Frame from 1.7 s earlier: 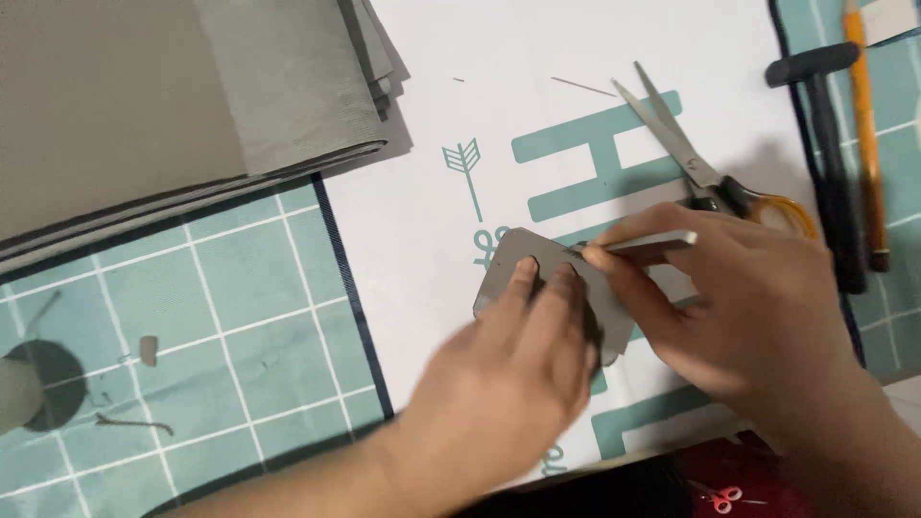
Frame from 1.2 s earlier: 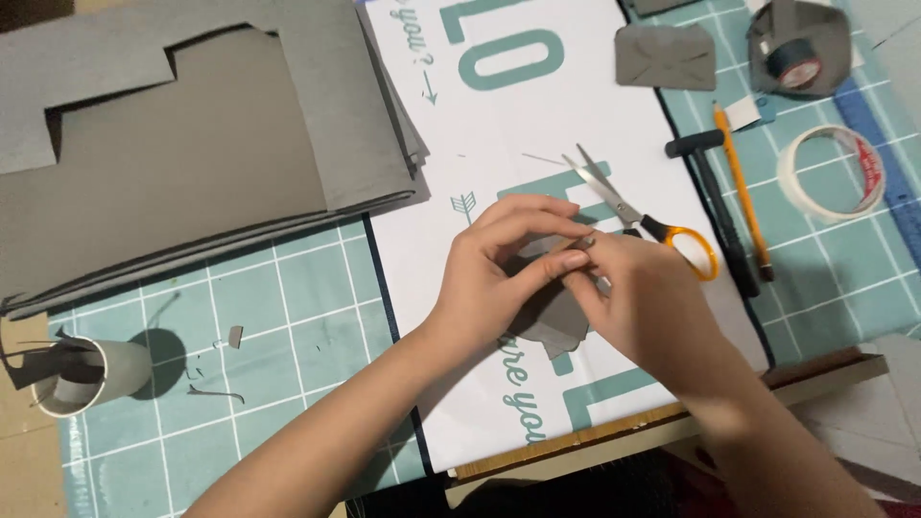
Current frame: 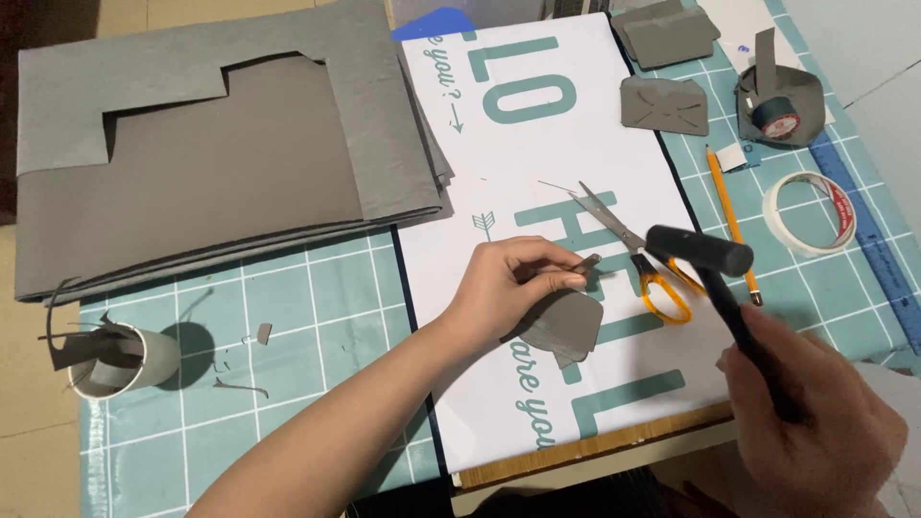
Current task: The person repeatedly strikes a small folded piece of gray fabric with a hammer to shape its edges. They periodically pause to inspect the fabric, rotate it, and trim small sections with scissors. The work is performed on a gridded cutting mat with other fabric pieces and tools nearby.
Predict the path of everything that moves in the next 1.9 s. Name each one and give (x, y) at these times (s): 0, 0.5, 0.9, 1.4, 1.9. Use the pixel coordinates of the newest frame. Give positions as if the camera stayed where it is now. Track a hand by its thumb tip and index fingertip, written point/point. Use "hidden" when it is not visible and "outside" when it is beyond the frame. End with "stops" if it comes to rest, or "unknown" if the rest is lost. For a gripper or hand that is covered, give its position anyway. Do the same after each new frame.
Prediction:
small black hammer: (731, 314) (745, 304) (794, 315) (669, 295) (684, 305)
right hand: (732, 351)/(743, 311) (754, 343)/(736, 350) (754, 365)/(733, 332) (760, 377)/(755, 385) (701, 343)/(690, 315)

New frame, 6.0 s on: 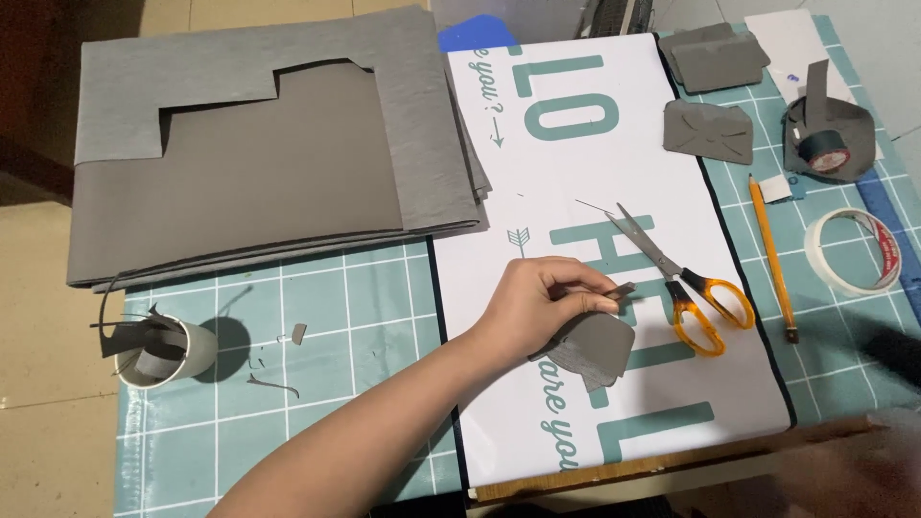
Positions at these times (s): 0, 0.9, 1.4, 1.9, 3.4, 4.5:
small black hammer: (895, 367) (758, 342) (722, 331) (883, 358) (861, 371) (711, 334)
right hand: (881, 418)/(919, 480) (754, 406)/(739, 359) (769, 404)/(764, 352) (873, 481)/(856, 485) (835, 419)/(802, 398) (753, 396)/(748, 344)

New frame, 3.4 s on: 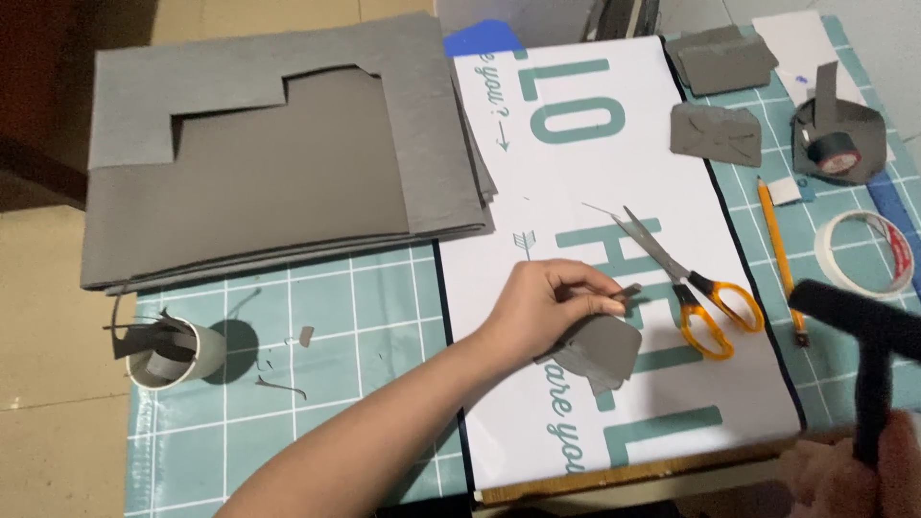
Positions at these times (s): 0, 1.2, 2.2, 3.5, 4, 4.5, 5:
metal pronged stitching chisel: (626, 294) (622, 292) (624, 292) (628, 283) (634, 280) (643, 276) (671, 265)
small black hammer: (872, 371) (718, 334) (739, 237) stops
small folded gray fabric piece: (599, 345) (599, 345) (599, 345) (578, 319) (580, 328) (579, 318) (580, 320)
left hand: (621, 305)/(621, 295) (618, 305)/(619, 294) (616, 309)/(619, 293) (638, 413)/(607, 344) (628, 404)/(602, 336) (620, 365)/(601, 328) (623, 384)/(602, 328)
right hand: (846, 420)/(812, 398) (761, 396)/(756, 344) (604, 302)/(621, 266) (604, 299)/(609, 295) (604, 287)/(607, 288) (605, 285)/(606, 284) (635, 276)/(639, 275)

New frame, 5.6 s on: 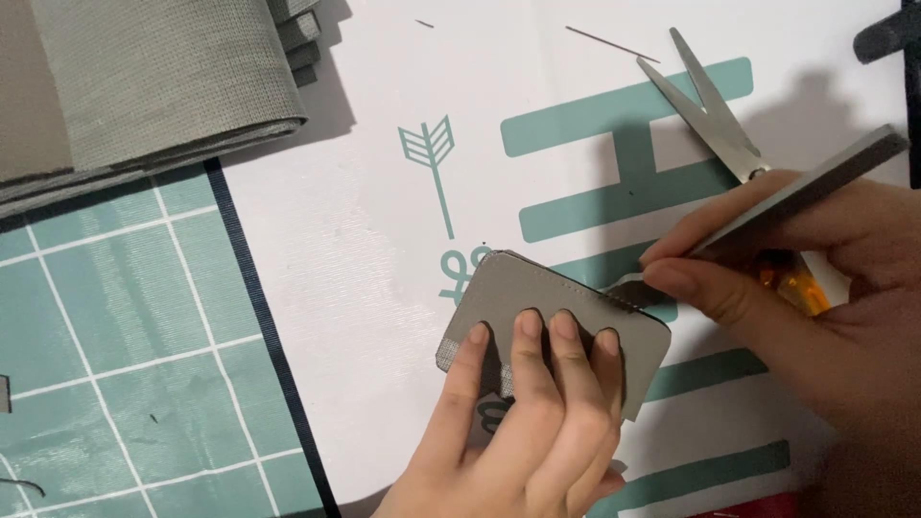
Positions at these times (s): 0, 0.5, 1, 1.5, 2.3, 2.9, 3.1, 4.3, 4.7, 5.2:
metal pronged stitching chisel: (760, 216) (737, 207) (741, 208) (744, 216) (749, 236) (695, 292) (682, 292) (709, 361) (706, 345) (704, 355)
small black hammer: (898, 50) (898, 50) (898, 50) (898, 50) (898, 50) (898, 50) (898, 50) outside outside hidden
small folded gray fabric piece: (554, 331) (556, 331) (554, 330) (554, 330) (556, 330) (614, 413) (608, 439) hidden hidden hidden
left hand: (637, 463)/(606, 336) (634, 464)/(607, 339) (635, 455)/(604, 338) (633, 456)/(606, 336) (637, 463)/(610, 338) (572, 380)/(556, 339) (535, 349)/(575, 305) (744, 453)/(768, 432) (729, 431)/(740, 420) (723, 438)/(730, 428)
right hand: (650, 257)/(654, 256) (639, 251)/(647, 245) (639, 246)/(649, 245) (643, 255)/(648, 251) (624, 256)/(635, 270) (650, 318)/(650, 320) (658, 330)/(659, 341) outside outside outside

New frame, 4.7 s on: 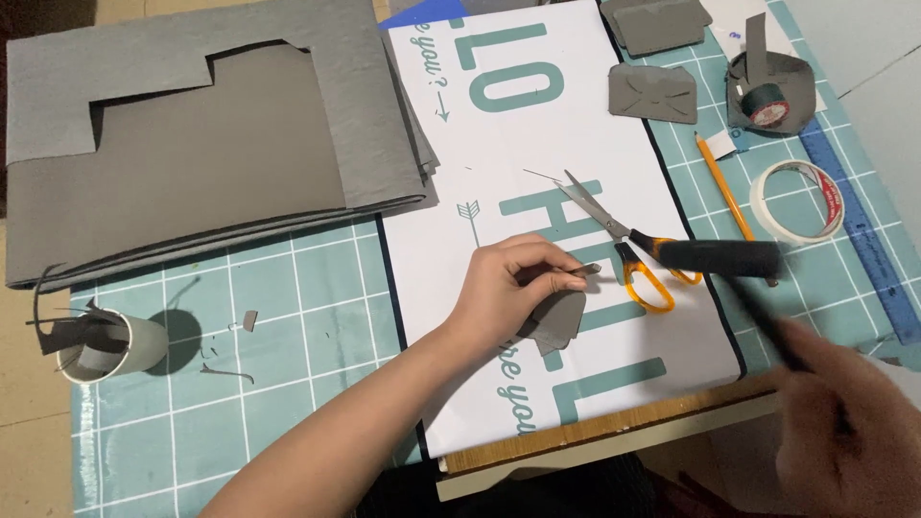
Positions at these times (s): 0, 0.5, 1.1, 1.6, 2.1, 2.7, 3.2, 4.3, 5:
small black hammer: (755, 309) (784, 331) (817, 324) (696, 211) stops
orange-handled scissors: (620, 232) (620, 232) (620, 232) (620, 232) (637, 269) (631, 320) (621, 314) (605, 303) (620, 314)
left hand: (578, 275)/(581, 272) (576, 277)/(578, 273) (578, 276)/(579, 271) (582, 277)/(581, 271) (584, 280)/(583, 272) (583, 278)/(582, 265) (584, 278)/(584, 263) (680, 342)/(702, 288) (675, 436)/(670, 368)
right hand: (793, 361)/(781, 325) (786, 379)/(760, 328) (781, 353)/(791, 286) (709, 251)/(729, 223) (666, 323)/(689, 314) (666, 365)/(686, 340) (655, 357)/(672, 328) (681, 354)/(698, 347) (680, 358)/(675, 333)

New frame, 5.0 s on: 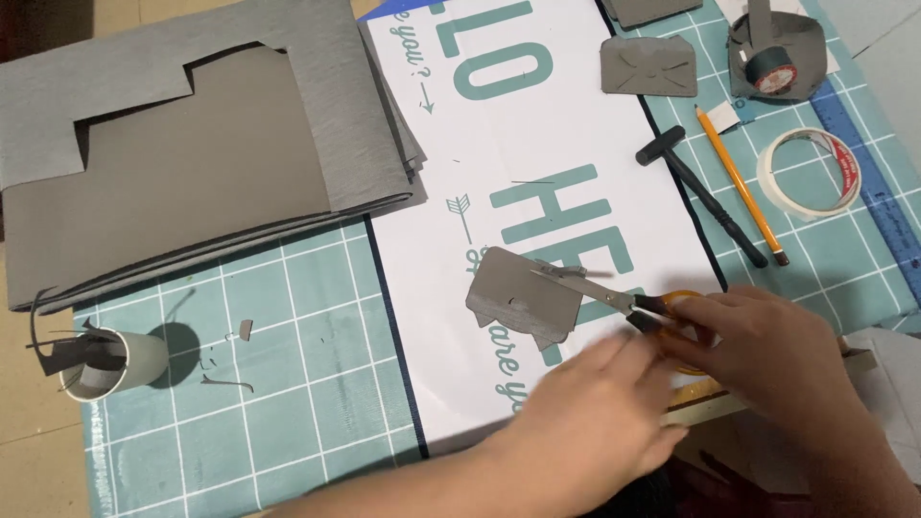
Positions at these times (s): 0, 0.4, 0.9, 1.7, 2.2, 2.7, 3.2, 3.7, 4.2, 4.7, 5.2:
orange-handled scissors: (622, 301) (619, 301) (700, 293) (646, 250) (612, 227) stops
small folded gray fabric piece: (525, 292) (525, 292) (525, 292) (525, 292) (539, 281) (511, 272) (503, 273) (506, 274) stops
left hand: (672, 429)/(665, 359) (580, 294)/(596, 265) (576, 276)/(579, 270) (576, 275)/(585, 265) (563, 263)/(575, 231) (500, 272)/(498, 232) (491, 278)/(492, 255) (483, 268)/(491, 251) (481, 264)/(483, 251) (478, 267)/(497, 250) (470, 248)/(496, 256)
right hand: (683, 344)/(678, 319) (657, 342)/(687, 337) (726, 339)/(737, 329) (666, 303)/(692, 292) (557, 265)/(582, 232) (561, 260)/(576, 248) (558, 253)/(573, 245) (563, 249)/(578, 244) stops

